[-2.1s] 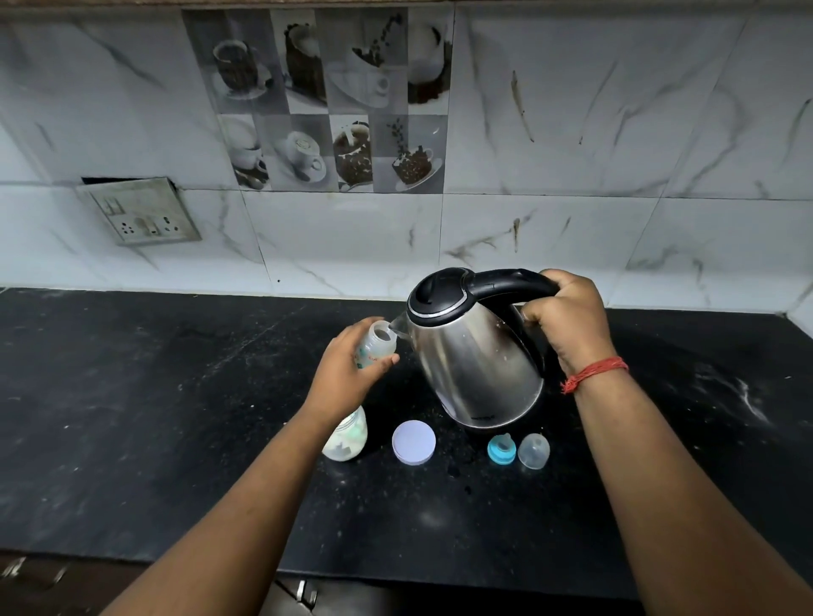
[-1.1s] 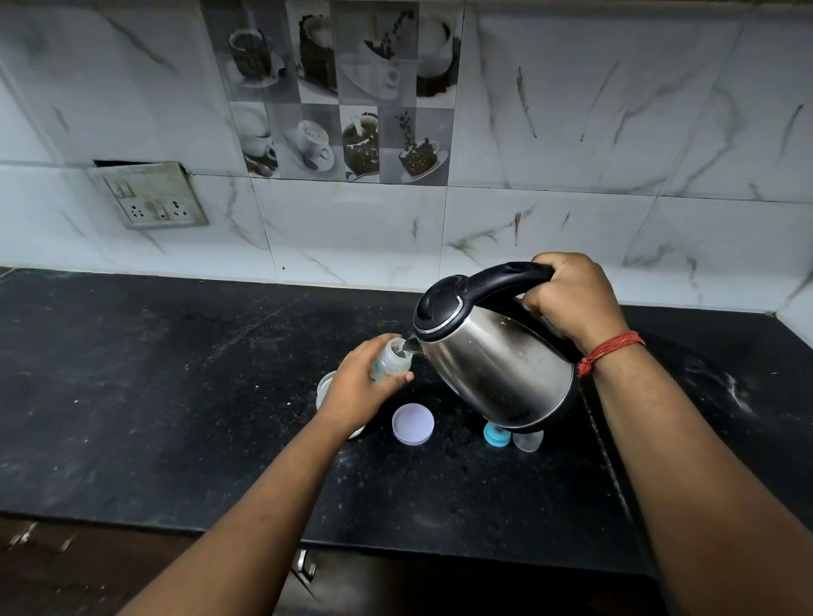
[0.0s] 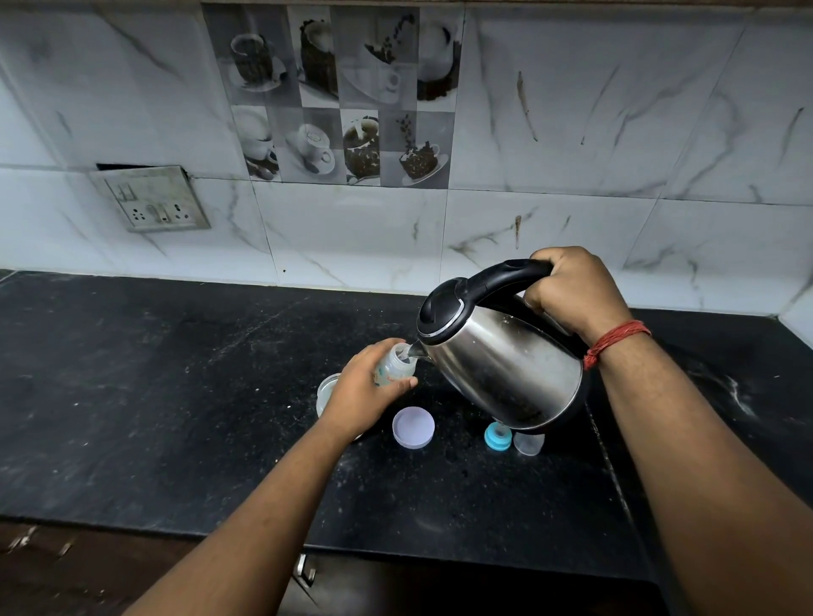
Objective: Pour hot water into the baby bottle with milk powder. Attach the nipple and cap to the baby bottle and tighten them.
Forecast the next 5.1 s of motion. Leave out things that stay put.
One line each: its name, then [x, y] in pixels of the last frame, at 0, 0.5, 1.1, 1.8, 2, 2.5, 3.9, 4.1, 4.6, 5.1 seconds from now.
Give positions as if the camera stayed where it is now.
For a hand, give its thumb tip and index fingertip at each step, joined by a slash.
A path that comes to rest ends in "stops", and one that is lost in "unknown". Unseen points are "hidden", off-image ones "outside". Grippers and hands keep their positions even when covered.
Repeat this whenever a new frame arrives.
steel electric kettle with black handle: [502, 351] [500, 327] [479, 298] [448, 303] [445, 308] [456, 316] [463, 298] stops
clear baby bottle: [395, 365] [399, 359] [393, 344] [384, 349] [383, 348] [391, 352] [433, 397] [431, 398] [436, 388] [433, 384]
bottle nipple with blue ring: [498, 436] [498, 436] [498, 436] [498, 436] [498, 436] [498, 436] [498, 438] [495, 425] [463, 358] [441, 362]
left hand: [414, 381]/[407, 346] [418, 373]/[413, 340] [410, 349]/[402, 320] [398, 353]/[388, 325] [398, 352]/[388, 324] [406, 356]/[396, 328] [451, 407]/[448, 370] [449, 405]/[444, 375] [449, 402]/[445, 370] [448, 393]/[446, 357]
right hand: [535, 304]/[533, 294] [533, 296]/[528, 286] [534, 304]/[535, 290] [487, 332]/[482, 307] [484, 339]/[479, 315] [494, 343]/[494, 317] [496, 450]/[497, 405] [491, 438]/[497, 395] [458, 375]/[473, 324] [442, 377]/[444, 322]

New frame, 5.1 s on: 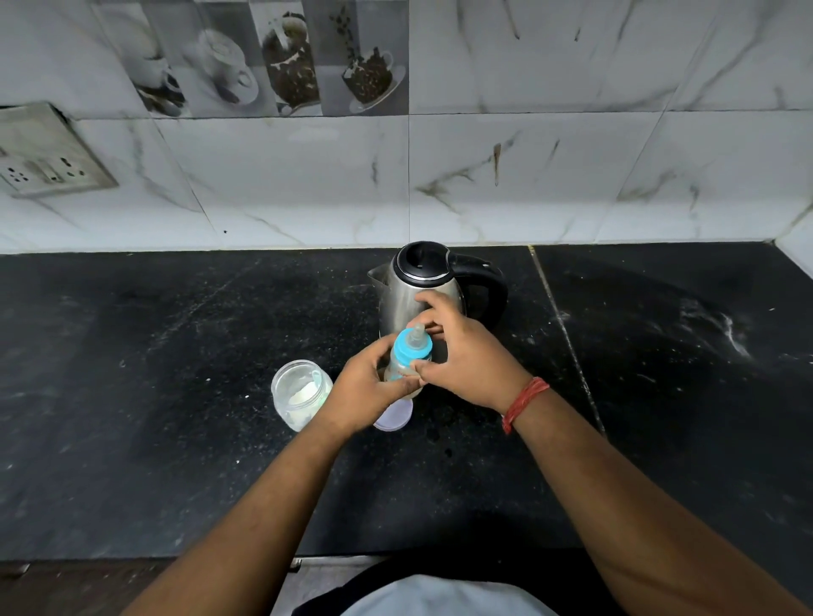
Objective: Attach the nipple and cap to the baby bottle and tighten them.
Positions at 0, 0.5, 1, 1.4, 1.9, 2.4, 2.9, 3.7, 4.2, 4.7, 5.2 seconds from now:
clear baby bottle: [405, 370] [409, 371] [411, 363] [412, 360] [417, 361] [419, 365] [418, 355] [421, 344] [416, 352] [414, 336] [423, 379]
bottle nipple with blue ring: [413, 344] [414, 339] [416, 332] [416, 330] [421, 329] [421, 329] [421, 317] [424, 306] [419, 308] [421, 297] [428, 345]
left hand: [424, 379]/[418, 337] [423, 376]/[420, 335] [427, 366]/[420, 323] [428, 366]/[420, 323] [438, 361]/[424, 320] [435, 365]/[426, 324] [434, 354]/[427, 314] [436, 343]/[428, 304] [426, 345]/[426, 316] [427, 333]/[421, 288] [440, 377]/[428, 343]
right hand: [414, 365]/[413, 296] [393, 364]/[420, 300] [408, 356]/[421, 294] [426, 348]/[428, 290] [424, 349]/[423, 292] [422, 351]/[416, 298] [419, 341]/[423, 289] [407, 319]/[416, 278] [410, 322]/[412, 284] [407, 311]/[424, 275] [481, 344]/[491, 319]

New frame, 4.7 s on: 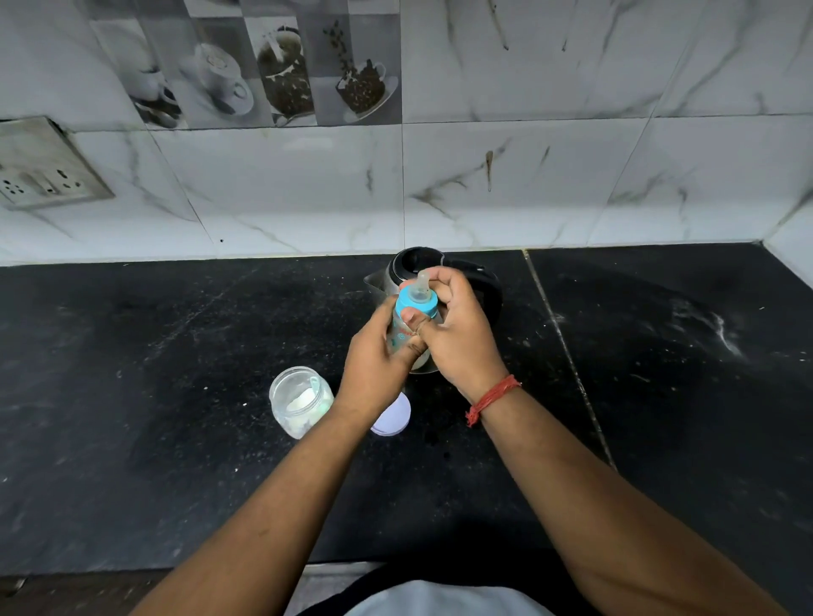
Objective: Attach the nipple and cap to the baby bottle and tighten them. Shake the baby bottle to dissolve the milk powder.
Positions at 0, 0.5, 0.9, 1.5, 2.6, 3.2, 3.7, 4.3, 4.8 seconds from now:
clear baby bottle: [410, 340] [420, 383] [436, 402] [417, 396] [389, 372] [415, 376] [433, 374] [512, 298] [513, 305]
bottle nipple with blue ring: [417, 301] [422, 349] [442, 372] [420, 361] [400, 347] [418, 328] [447, 325] [565, 262] [570, 277]
clear plastic bottle cap: [509, 412] [509, 412] [514, 409] [480, 349] [406, 337] [416, 313] [455, 309] [600, 254] [611, 279]
left hand: [423, 337]/[416, 292] [437, 381]/[425, 347] [459, 402]/[442, 366] [437, 392]/[421, 357] [421, 371]/[400, 343] [431, 354]/[423, 340] [430, 329]/[448, 322] [402, 332]/[369, 270] [410, 334]/[376, 267]
right hand: [403, 315]/[419, 279] [476, 347]/[486, 322] [507, 419]/[509, 386] [474, 353]/[487, 323] [411, 344]/[403, 304] [413, 372]/[419, 275] [422, 353]/[449, 276] [530, 275]/[590, 228] [541, 280]/[594, 251]

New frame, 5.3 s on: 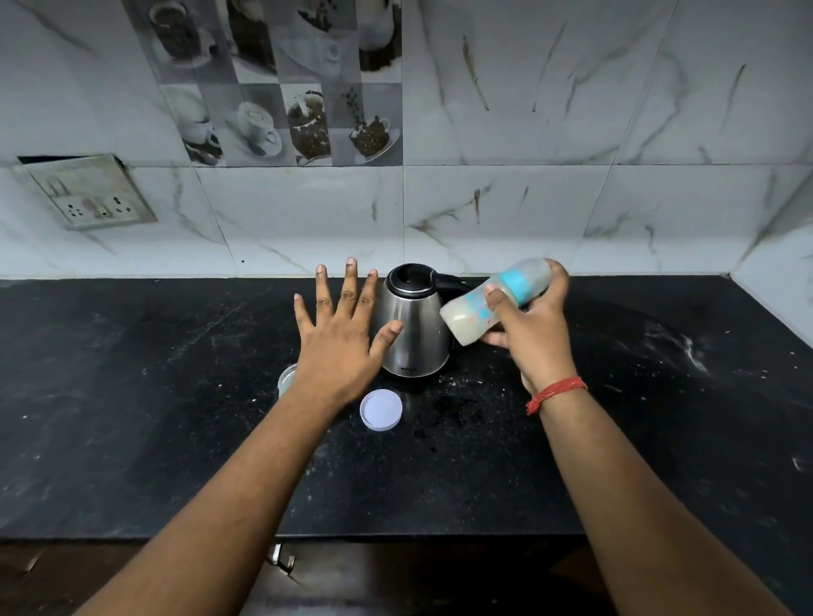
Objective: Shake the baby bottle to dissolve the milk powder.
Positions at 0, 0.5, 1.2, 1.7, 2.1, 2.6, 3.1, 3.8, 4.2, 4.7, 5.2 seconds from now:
clear baby bottle: [475, 312] [463, 323] [489, 291] [486, 288] [468, 311] [461, 308] [464, 304] [469, 292] [496, 267] [491, 271] [483, 278]
bottle nipple with blue ring: [516, 285] [495, 292] [537, 278] [534, 275] [501, 279] [491, 273] [495, 269] [503, 260] [542, 252] [537, 256] [527, 258]
clear plastic bottle cap: [535, 274] [512, 280] [560, 272] [559, 268] [517, 266] [507, 259] [510, 254] [521, 246] [565, 245] [559, 249] [549, 249]
left hand: [396, 319]/[371, 269] [394, 315]/[367, 264] [397, 316]/[369, 266] [400, 312]/[371, 262] [400, 309]/[373, 261] [401, 305]/[374, 258] [405, 304]/[379, 256] [407, 297]/[381, 251] stops
right hand: [492, 287]/[537, 264] [480, 293]/[519, 268] [505, 276]/[558, 259] [502, 274]/[556, 255] [482, 283]/[527, 253] [473, 277]/[518, 244] [477, 272]/[523, 238] [486, 262]/[529, 233] [507, 253]/[559, 235] [503, 256]/[557, 240] [496, 259]/[546, 239]

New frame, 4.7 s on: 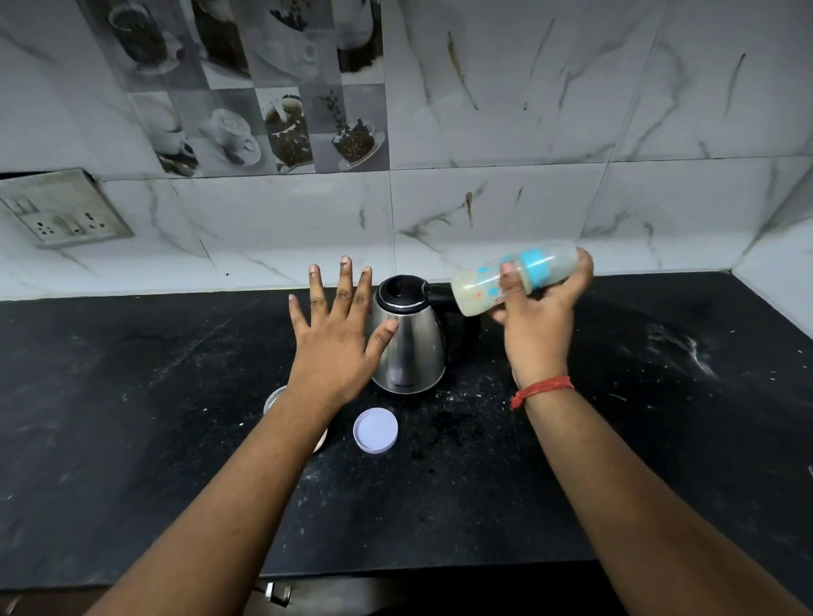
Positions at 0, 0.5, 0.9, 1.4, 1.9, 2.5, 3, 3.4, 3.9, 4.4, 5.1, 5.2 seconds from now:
clear baby bottle: [486, 286] [478, 293] [472, 303] [485, 290] [476, 294] [481, 286] [480, 289] [472, 293] [466, 292] [461, 297] [466, 307] [491, 277]
bottle nipple with blue ring: [535, 268] [524, 271] [515, 278] [533, 269] [522, 269] [527, 264] [526, 265] [515, 266] [503, 259] [497, 265] [495, 270] [537, 256]
clear plastic bottle cap: [559, 260] [547, 261] [537, 267] [556, 261] [545, 258] [551, 254] [550, 255] [536, 254] [522, 245] [516, 250] [510, 253] [560, 247]
left hand: [392, 317]/[365, 266] [392, 317]/[366, 266] [395, 313]/[366, 262] [396, 311]/[367, 260] [396, 310]/[369, 259] [396, 306]/[367, 255] [396, 305]/[367, 253] [393, 301]/[366, 250] [395, 296]/[367, 248] stops
right hand: [499, 270]/[556, 250] [491, 273]/[544, 249] [488, 281]/[541, 255] [503, 270]/[558, 249] [497, 270]/[546, 248] [499, 267]/[547, 243] [500, 266]/[549, 242] [492, 270]/[536, 243] [480, 264]/[519, 236] [477, 271]/[520, 240] [479, 276]/[517, 240] [506, 259]/[554, 237]

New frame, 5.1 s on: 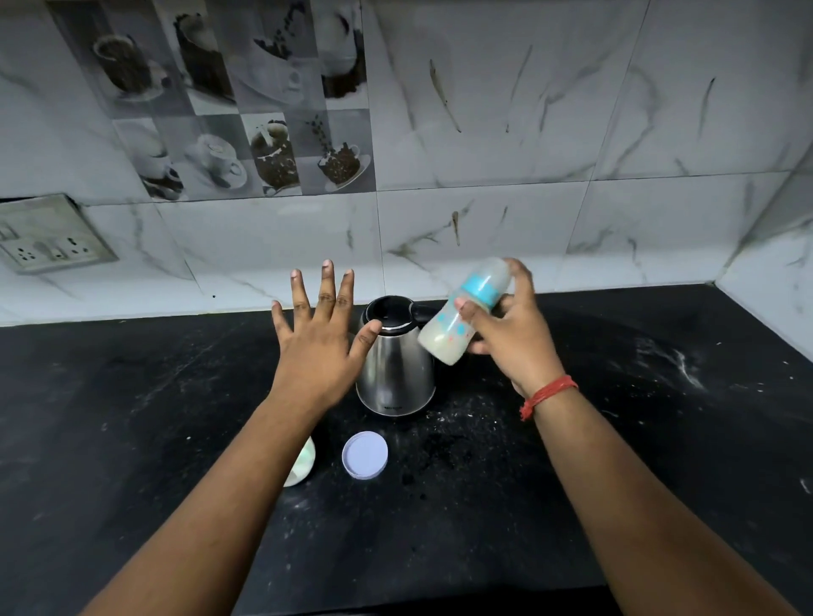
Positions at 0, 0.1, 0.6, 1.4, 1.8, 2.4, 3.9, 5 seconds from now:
clear baby bottle: [452, 329] [477, 298] [457, 313] [460, 308] [441, 331] [451, 305] [451, 316] [462, 296]
bottle nipple with blue ring: [480, 291] [521, 277] [499, 288] [500, 284] [465, 294] [491, 278] [482, 284] [501, 268]
clear plastic bottle cap: [494, 274] [544, 268] [519, 278] [522, 274] [477, 278] [512, 266] [497, 267] [520, 255]
left hand: [375, 320]/[347, 269] [375, 319]/[346, 269] [375, 317]/[346, 268] [376, 314]/[348, 266] [376, 313]/[347, 266] [377, 314]/[350, 267] [378, 311]/[352, 265] [383, 304]/[356, 260]
right hand: [464, 297]/[501, 261] [490, 281]/[537, 258] [472, 295]/[520, 268] [473, 290]/[520, 262] [451, 300]/[486, 263] [468, 281]/[509, 257] [462, 289]/[499, 257] [473, 275]/[518, 245]

